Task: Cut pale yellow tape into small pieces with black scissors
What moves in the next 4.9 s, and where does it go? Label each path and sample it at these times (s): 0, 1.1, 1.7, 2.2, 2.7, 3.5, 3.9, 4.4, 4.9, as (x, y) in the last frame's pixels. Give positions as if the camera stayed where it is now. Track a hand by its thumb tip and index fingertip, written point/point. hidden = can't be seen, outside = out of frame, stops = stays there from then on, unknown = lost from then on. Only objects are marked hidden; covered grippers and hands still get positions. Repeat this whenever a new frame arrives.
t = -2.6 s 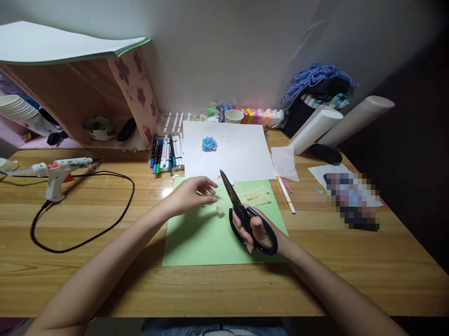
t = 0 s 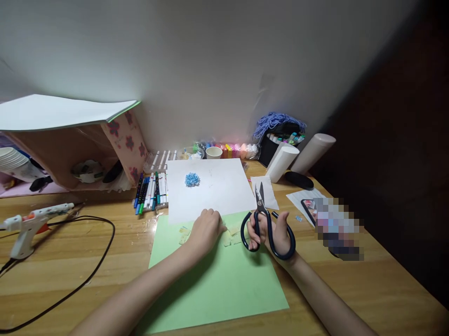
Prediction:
black scissors: (262, 214) (261, 220) (231, 249) stops
pale yellow tape piece: hidden (233, 228) (213, 223) (217, 217) (217, 217) (219, 218) (219, 218) (220, 219) (215, 224)
left hand: (223, 226)/(220, 226) (226, 225)/(225, 235) (207, 211)/(208, 224) (213, 215)/(209, 230) (213, 214)/(209, 228) (215, 216)/(209, 231) (215, 216)/(209, 231) (215, 216)/(210, 231) (209, 212)/(209, 228)
right hand: (290, 211)/(254, 226) (235, 228)/(246, 226) (251, 242)/(226, 272) (251, 248)/(229, 267) (242, 252)/(224, 264) (248, 251)/(229, 265) (252, 253)/(228, 267) (248, 253)/(230, 266) (254, 241)/(224, 269)

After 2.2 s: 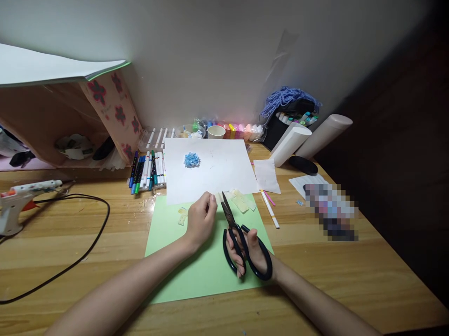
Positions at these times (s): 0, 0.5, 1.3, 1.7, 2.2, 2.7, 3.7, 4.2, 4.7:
right hand: (254, 230)/(228, 247) (244, 235)/(223, 244) (251, 233)/(228, 245) (256, 235)/(227, 247) (251, 236)/(229, 247) (257, 223)/(224, 249) (243, 233)/(222, 249) (247, 230)/(223, 248) (237, 236)/(223, 248)

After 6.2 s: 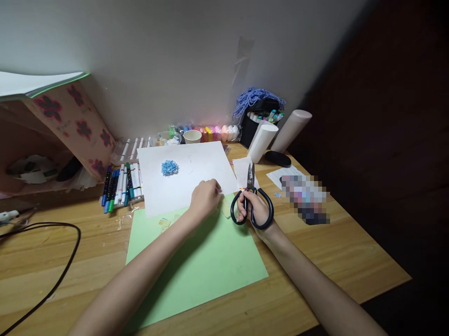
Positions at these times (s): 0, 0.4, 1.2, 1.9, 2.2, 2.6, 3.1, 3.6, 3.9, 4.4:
black scissors: (250, 190) (252, 190) (259, 190) (238, 201) (224, 217) (229, 213) (230, 214) (223, 219) (224, 217) (226, 214)
pale yellow tape piece: hidden (226, 199) (230, 188) (222, 185) (221, 184) (224, 183) (219, 186) (216, 181) (222, 184) (218, 186)
left hand: (219, 194)/(219, 191) (227, 200)/(224, 198) (228, 180)/(222, 186) (219, 179)/(212, 173) (220, 179)/(212, 174) (222, 182)/(213, 177) (218, 180)/(210, 174) (215, 178)/(203, 170) (222, 182)/(207, 172) (218, 184)/(208, 174)
right hand: (241, 189)/(242, 200) (243, 189)/(243, 199) (237, 191)/(243, 194) (246, 193)/(226, 213) (241, 220)/(218, 235) (243, 222)/(222, 230) (239, 221)/(224, 231) (245, 223)/(216, 237) (243, 221)/(218, 236) (242, 219)/(219, 233)

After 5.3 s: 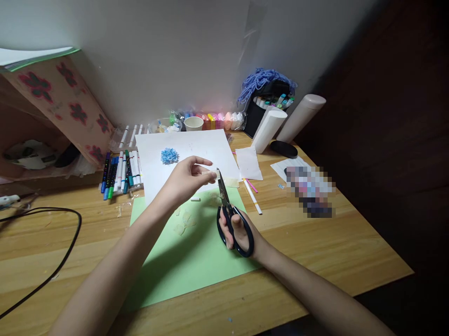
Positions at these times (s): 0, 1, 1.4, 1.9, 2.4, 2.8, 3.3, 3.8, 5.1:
black scissors: (227, 206) (220, 212) (225, 207) (222, 209) (225, 206) (222, 209) (268, 194) (256, 185) (228, 203)
pale yellow tape piece: (220, 175) (219, 174) (224, 178) (220, 175) (225, 178) (208, 160) (230, 186) (220, 177) (225, 177)
left hand: (220, 173)/(213, 165) (217, 173)/(209, 161) (220, 177)/(214, 165) (219, 173)/(211, 163) (223, 177)/(217, 167) (206, 158)/(200, 151) (228, 181)/(225, 176) (219, 173)/(212, 167) (224, 175)/(215, 168)
right hand: (236, 216)/(222, 224) (239, 219)/(209, 231) (244, 213)/(218, 225) (245, 215)/(213, 228) (245, 213)/(218, 225) (240, 193)/(214, 229) (231, 194)/(248, 192) (234, 186)/(241, 192) (249, 211)/(221, 223)

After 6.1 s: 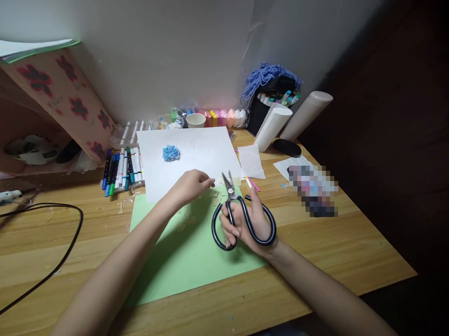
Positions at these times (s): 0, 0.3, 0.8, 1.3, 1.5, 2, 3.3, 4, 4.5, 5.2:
black scissors: (233, 200) (262, 180) (272, 177) (269, 179) (249, 181) (228, 200) (229, 202) (229, 200) (249, 188) (228, 205)
pale yellow tape piece: hidden (230, 177) (241, 167) (240, 182) (223, 170) (218, 164) (223, 173) (219, 174) (230, 193) (223, 166)
left hand: (215, 183)/(214, 190) (225, 175)/(228, 172) (237, 168)/(234, 169) (236, 183)/(235, 177) (225, 169)/(221, 171) (220, 163)/(215, 168) (223, 176)/(213, 182) (222, 176)/(210, 181) (235, 192)/(224, 196) (226, 166)/(219, 174)
right hand: (253, 183)/(227, 213) (266, 170)/(253, 186) (269, 170)/(257, 182) (252, 177)/(253, 181) (256, 175)/(238, 191) (251, 207)/(223, 220) (246, 212)/(221, 219) (251, 193)/(220, 218) (231, 193)/(233, 196) (245, 206)/(221, 220)

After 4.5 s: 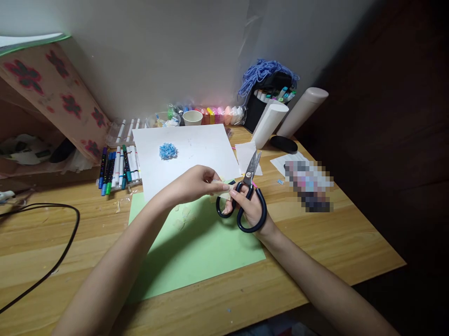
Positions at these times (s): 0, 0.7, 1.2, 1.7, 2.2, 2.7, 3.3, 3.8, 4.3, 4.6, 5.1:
black scissors: (246, 185) (226, 201) (228, 196) (228, 197) (228, 198) (232, 196) (242, 188) (250, 182) (248, 182) (246, 182) (226, 202)
pale yellow tape piece: (227, 189) (220, 163) (220, 164) (221, 164) (224, 171) (223, 172) hidden hidden hidden hidden hidden
pale yellow tape piece: hidden hidden hidden hidden hidden hidden (225, 185) (223, 184) (230, 188) (225, 176) (213, 169)
left hand: (232, 189)/(221, 193) (223, 163)/(216, 171) (226, 163)/(219, 171) (224, 164)/(217, 171) (229, 172)/(219, 179) (226, 179)/(218, 184) (221, 183)/(217, 184) (222, 182)/(218, 185) (230, 193)/(226, 195) (224, 180)/(220, 185) (211, 173)/(206, 181)
right hand: (229, 190)/(230, 192) (242, 202)/(218, 217) (239, 205)/(222, 215) unknown

